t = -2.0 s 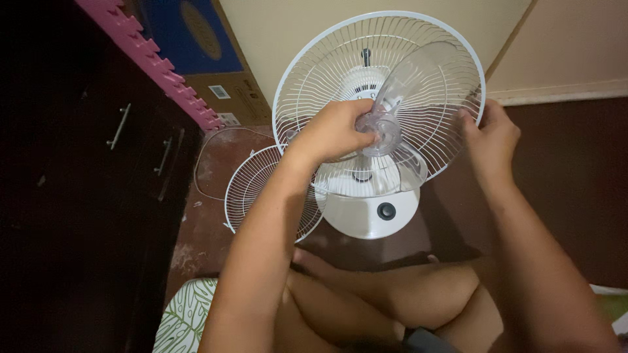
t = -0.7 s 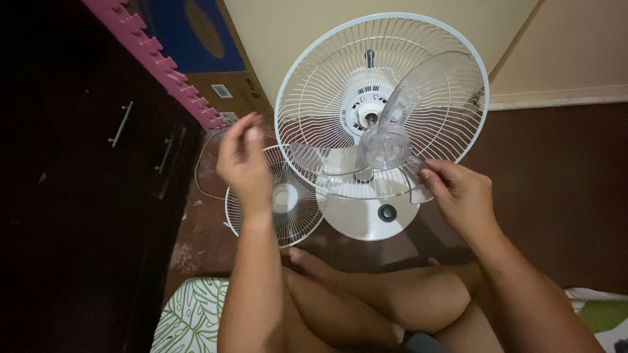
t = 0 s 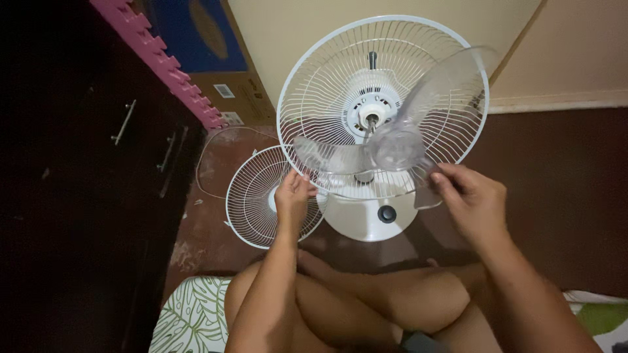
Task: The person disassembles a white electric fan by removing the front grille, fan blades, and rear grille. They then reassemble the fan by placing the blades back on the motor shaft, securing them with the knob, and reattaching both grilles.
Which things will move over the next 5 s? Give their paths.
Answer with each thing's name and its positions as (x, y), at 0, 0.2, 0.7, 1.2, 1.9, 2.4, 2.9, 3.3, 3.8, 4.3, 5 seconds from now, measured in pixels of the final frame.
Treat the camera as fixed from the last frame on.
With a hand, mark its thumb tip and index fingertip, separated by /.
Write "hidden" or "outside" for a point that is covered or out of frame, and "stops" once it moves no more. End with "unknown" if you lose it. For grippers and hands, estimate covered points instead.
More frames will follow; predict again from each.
clear plastic fan blade: (396, 148) (451, 125) (612, 140) (503, 190) (485, 226) (485, 229) (485, 229) (485, 229) hidden hidden hidden
right hand: (435, 175)/(435, 165) (485, 165)/(485, 154) (597, 177)/(593, 176) (521, 217)/(522, 217) (506, 246)/(505, 250) (520, 232)/(531, 241) (426, 171)/(444, 147) (369, 141)/(382, 111) (374, 139)/(367, 115) (367, 138)/(375, 110) (371, 138)/(380, 107)

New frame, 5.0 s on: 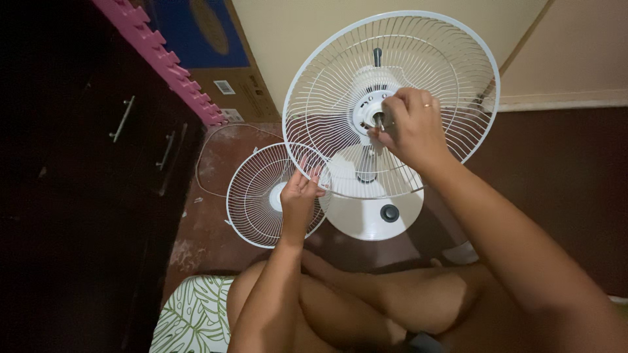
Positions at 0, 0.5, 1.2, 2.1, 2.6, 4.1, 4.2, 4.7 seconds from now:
left hand: (316, 177)/(307, 158) (313, 176)/(308, 159) (328, 175)/(329, 162) (327, 176)/(330, 164) (327, 176)/(329, 163) (324, 173)/(324, 158) stops
right hand: (375, 135)/(385, 105) (371, 139)/(374, 107) (381, 137)/(369, 108) (382, 135)/(379, 101) (373, 134)/(376, 111) (382, 135)/(374, 111) (380, 134)/(368, 113) (372, 132)/(384, 103)

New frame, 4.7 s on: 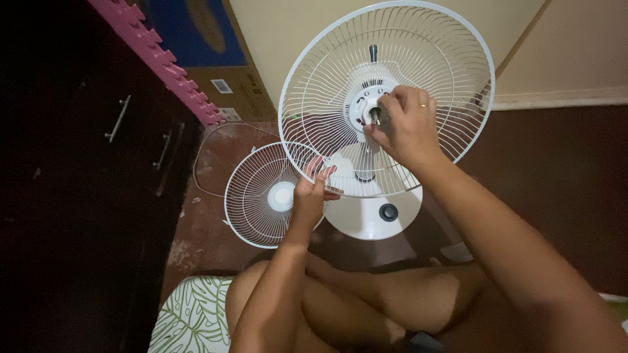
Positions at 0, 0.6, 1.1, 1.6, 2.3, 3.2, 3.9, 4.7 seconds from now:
right hand: (369, 131)/(381, 101) (373, 132)/(391, 100) (375, 133)/(380, 96) (374, 132)/(365, 111) (376, 131)/(370, 106) stops

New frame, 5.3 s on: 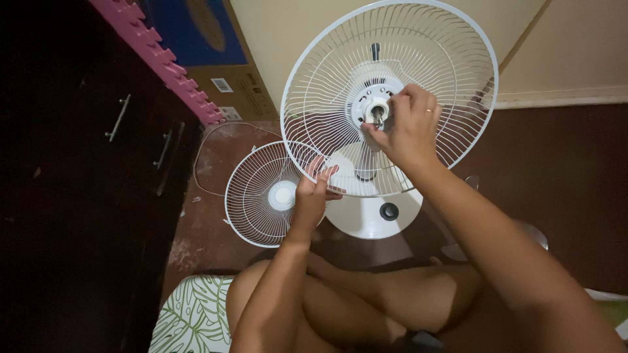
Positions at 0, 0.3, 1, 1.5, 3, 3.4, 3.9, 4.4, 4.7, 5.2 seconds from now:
right hand: (366, 131)/(391, 102) (376, 130)/(369, 108) (374, 131)/(379, 103) (369, 132)/(396, 99) (375, 133)/(383, 97) (367, 131)/(391, 103) (372, 133)/(387, 98) (369, 130)/(380, 102) (377, 131)/(372, 104) (372, 136)/(392, 95)

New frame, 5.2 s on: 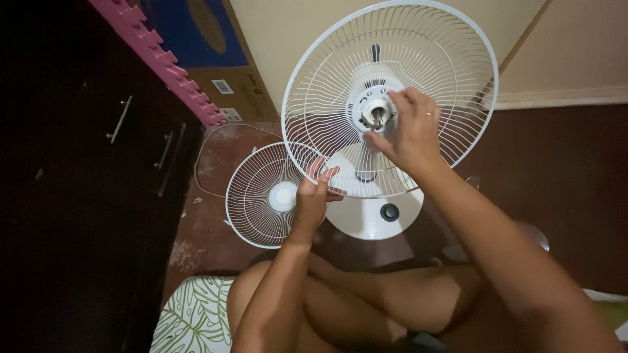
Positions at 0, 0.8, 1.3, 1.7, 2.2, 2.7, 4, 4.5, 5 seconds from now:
white plastic lock nut: (377, 112) (374, 112) (377, 112) (373, 114) (378, 123) (347, 261) hidden hidden (355, 215)
right hand: (373, 136)/(393, 95) (376, 134)/(369, 108) (369, 133)/(391, 104) (377, 133)/(371, 109) (379, 140)/(378, 113) (353, 273)/(343, 249) (360, 221)/(359, 211) (355, 223)/(359, 197) (421, 181)/(418, 171)

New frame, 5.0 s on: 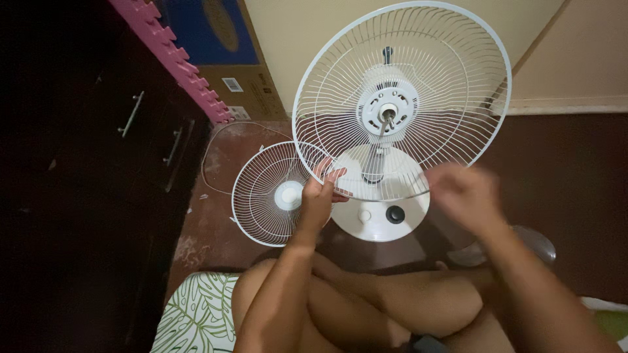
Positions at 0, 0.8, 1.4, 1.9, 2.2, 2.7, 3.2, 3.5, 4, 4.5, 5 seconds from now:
white rear fan grille with open hub: (388, 111) (388, 113) (401, 139) (470, 167) (510, 162) (475, 182) (471, 191) stops
left hand: (333, 174)/(332, 159) (330, 173)/(330, 158) (331, 204)/(331, 185) (375, 249)/(373, 217) (366, 245)/(370, 222) (366, 241)/(369, 227) (367, 241)/(370, 228) (366, 242)/(370, 228) (361, 239)/(365, 229) (303, 205)/(313, 194) (293, 204)/(296, 183)
right hand: (432, 187)/(429, 176) (470, 146)/(465, 137) (502, 176)/(496, 167) (581, 213)/(586, 208) (605, 219)/(604, 219) (546, 205)/(552, 209) (535, 212)/(542, 213) (530, 221)/(537, 226) (529, 226)/(549, 225) (520, 183)/(532, 175) (511, 200)/(484, 180)

